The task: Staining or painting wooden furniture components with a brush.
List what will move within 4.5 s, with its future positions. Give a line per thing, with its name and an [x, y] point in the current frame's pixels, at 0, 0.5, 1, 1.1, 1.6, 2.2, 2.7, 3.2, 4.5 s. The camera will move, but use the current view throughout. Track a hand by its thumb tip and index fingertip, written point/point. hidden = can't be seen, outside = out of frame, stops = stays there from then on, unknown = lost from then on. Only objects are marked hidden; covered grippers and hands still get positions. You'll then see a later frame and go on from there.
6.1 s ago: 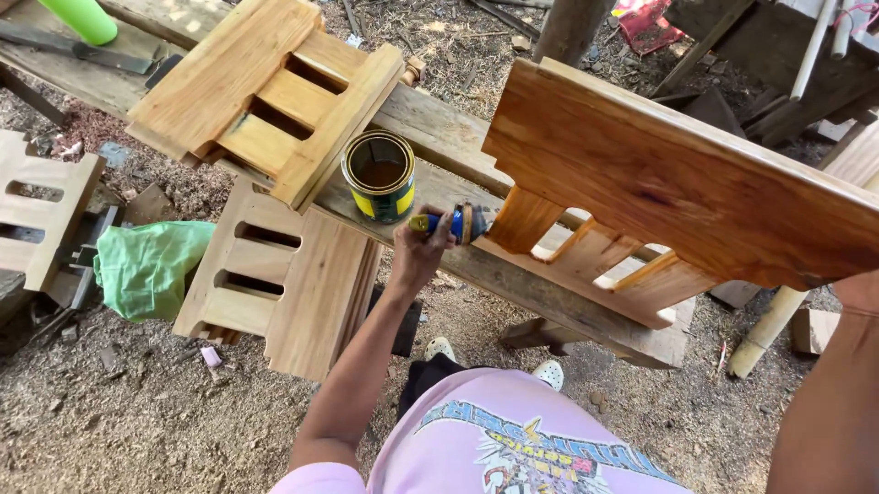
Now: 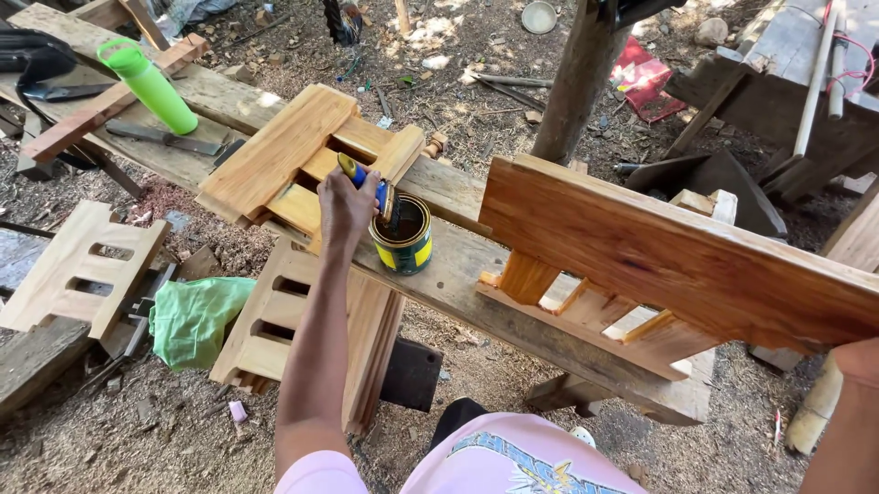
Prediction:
blue and yellow paintbrush: [368, 185] [371, 194] [368, 171] [370, 172] [345, 209] [497, 334] [583, 326] [566, 337] [595, 358]
large slotted wooden panel with amber stain: hidden hidden [650, 266] [648, 265] [645, 257] [639, 248] [668, 253] [649, 239] [652, 246]
left hand: [376, 172]/[373, 179] [373, 172]/[368, 176] [381, 171]/[372, 173] [383, 173]/[374, 174] [333, 194]/[328, 199] [468, 339]/[468, 337] [584, 331]/[583, 324] [567, 349]/[561, 342] [584, 364]/[582, 367]

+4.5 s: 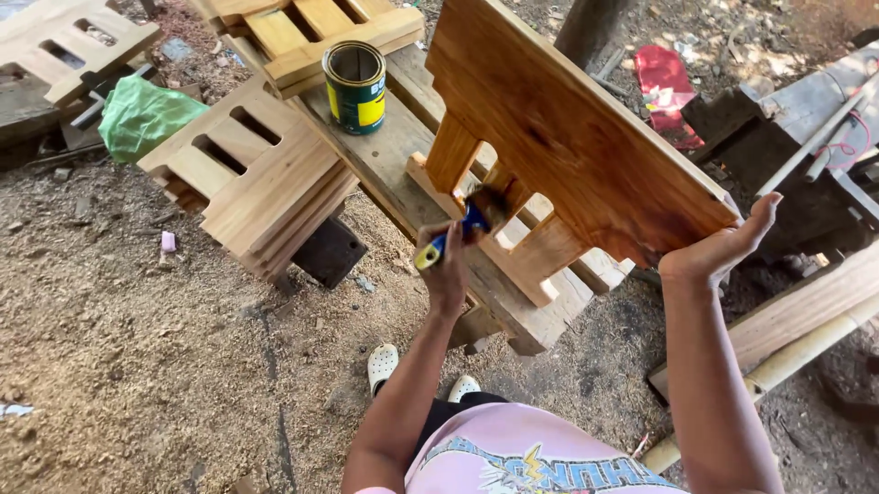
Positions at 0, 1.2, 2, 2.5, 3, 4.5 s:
blue and yellow paintbrush: [464, 228] [434, 232] [452, 164] [455, 162] [457, 179] [414, 156]
left hand: [453, 227]/[451, 232] [428, 232]/[427, 235] [452, 175]/[451, 168] [453, 174]/[453, 172] [463, 185]/[467, 175] [400, 153]/[403, 150]
right hand: [777, 202]/[758, 186] [776, 194]/[755, 185] [757, 195]/[722, 184] [754, 218]/[739, 227] [765, 210]/[737, 211] [764, 201]/[747, 194]

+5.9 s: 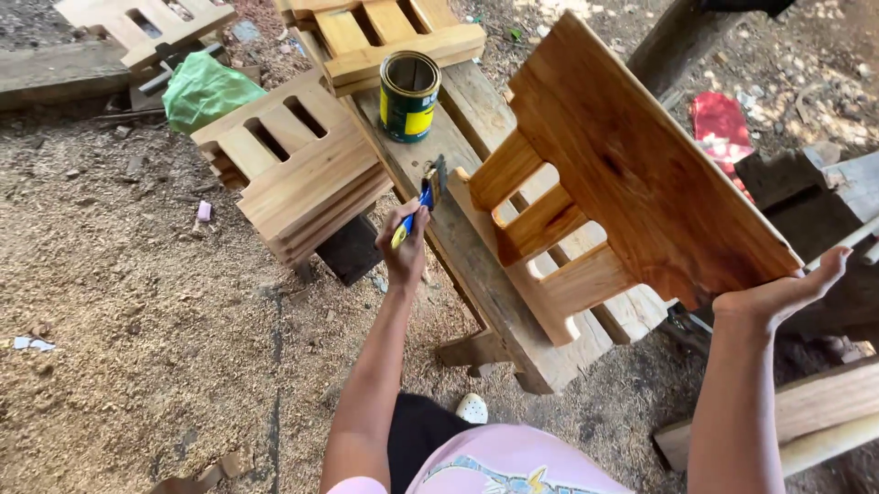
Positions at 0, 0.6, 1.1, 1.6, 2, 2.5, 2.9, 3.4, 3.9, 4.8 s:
blue and yellow paintbrush: [423, 200] [469, 229] [421, 135] [463, 198] [440, 139] [489, 209] [500, 192] [543, 229] [541, 239] [542, 229]
large slotted wooden panel with amber stain: [618, 185] [616, 172] [627, 172] [629, 170] [621, 190] [628, 171] [623, 140] [632, 100] [641, 98] [629, 85]
left hand: [422, 210]/[421, 207] [465, 236]/[464, 234] [415, 140]/[417, 143] [455, 199]/[455, 203] [442, 148]/[443, 149] [474, 201]/[476, 203] [490, 198]/[488, 194] [535, 256]/[542, 244] [538, 271]/[545, 256] [532, 247]/[536, 244]
right hand: [840, 256]/[826, 253] [826, 234]/[816, 254] [828, 206]/[778, 213] [812, 189]/[788, 209] [820, 209]/[778, 222] [845, 168]/[823, 194] [858, 135]/[853, 165] [865, 78]/[808, 137] [838, 17]/[769, 73] outside/[744, 36]

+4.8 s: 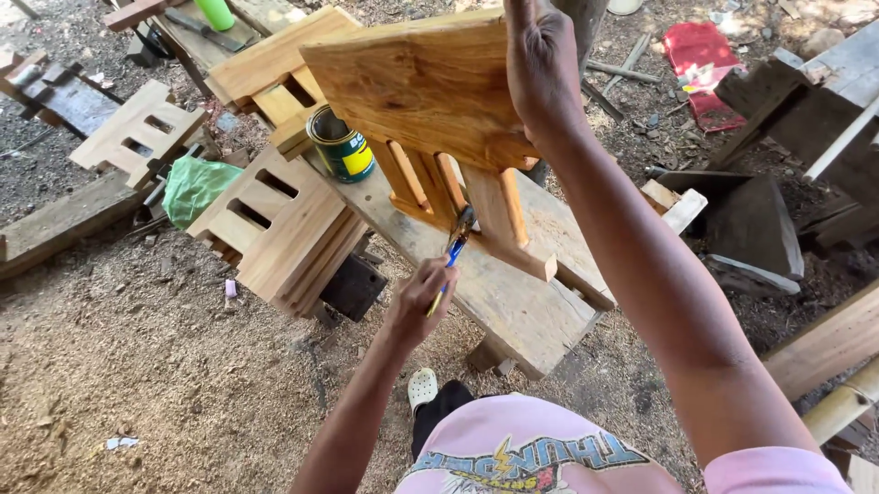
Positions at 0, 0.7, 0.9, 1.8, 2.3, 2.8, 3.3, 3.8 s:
blue and yellow paintbrush: [453, 254] [425, 229] [408, 208] [431, 204] [449, 221] [472, 234] [467, 257] [466, 261]
large slotted wooden panel with amber stain: [433, 123] [422, 111] [412, 93] [406, 112] [416, 124] [438, 154] [476, 176] [469, 185]
left hand: [450, 274]/[450, 270] [420, 241]/[416, 236] [410, 233]/[406, 229] [433, 209]/[433, 208] [451, 208]/[448, 211] [474, 235]/[474, 232] [470, 260]/[472, 256] [467, 271]/[468, 266]
right hand: outside/[517, 47] outside/[547, 52] [580, 56]/[571, 91] outside/[523, 28] [550, 20]/[554, 71] [610, 98]/[597, 133] [649, 193]/[619, 192] [634, 189]/[605, 196]

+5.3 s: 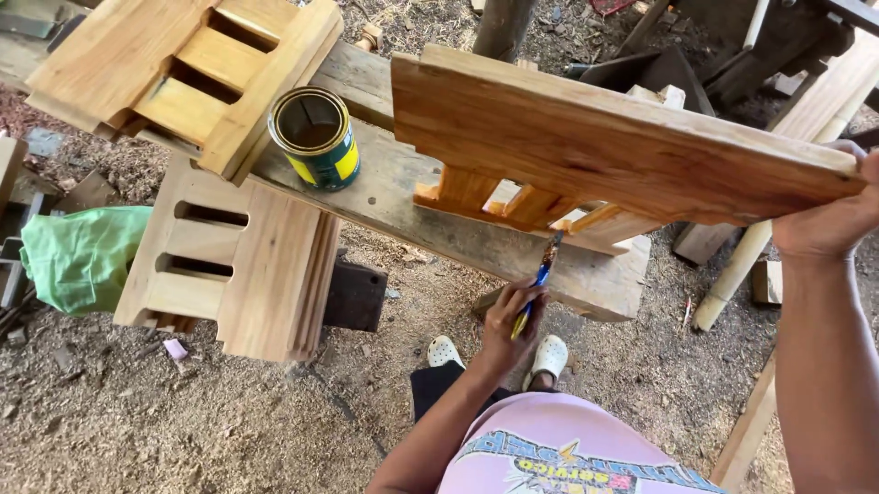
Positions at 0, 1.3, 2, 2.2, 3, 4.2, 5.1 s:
blue and yellow paintbrush: [540, 279] [272, 90] [295, 102] [286, 97] [244, 86] [444, 276] [581, 326]
large slotted wooden panel with amber stain: [591, 158] [582, 149] [585, 158] [585, 155] [587, 155] [618, 131] [668, 165]
left hand: [548, 300]/[543, 287] [265, 54]/[263, 71] [308, 85]/[295, 102] [290, 69]/[286, 94] [237, 47]/[232, 65] [411, 296]/[416, 286] [563, 336]/[564, 336]
right hand: [877, 162]/[834, 166] [834, 125]/[802, 121] [829, 137]/[799, 128] [828, 139]/[799, 129] [834, 136]/[802, 129] outside/[779, 88] outside/[817, 79]

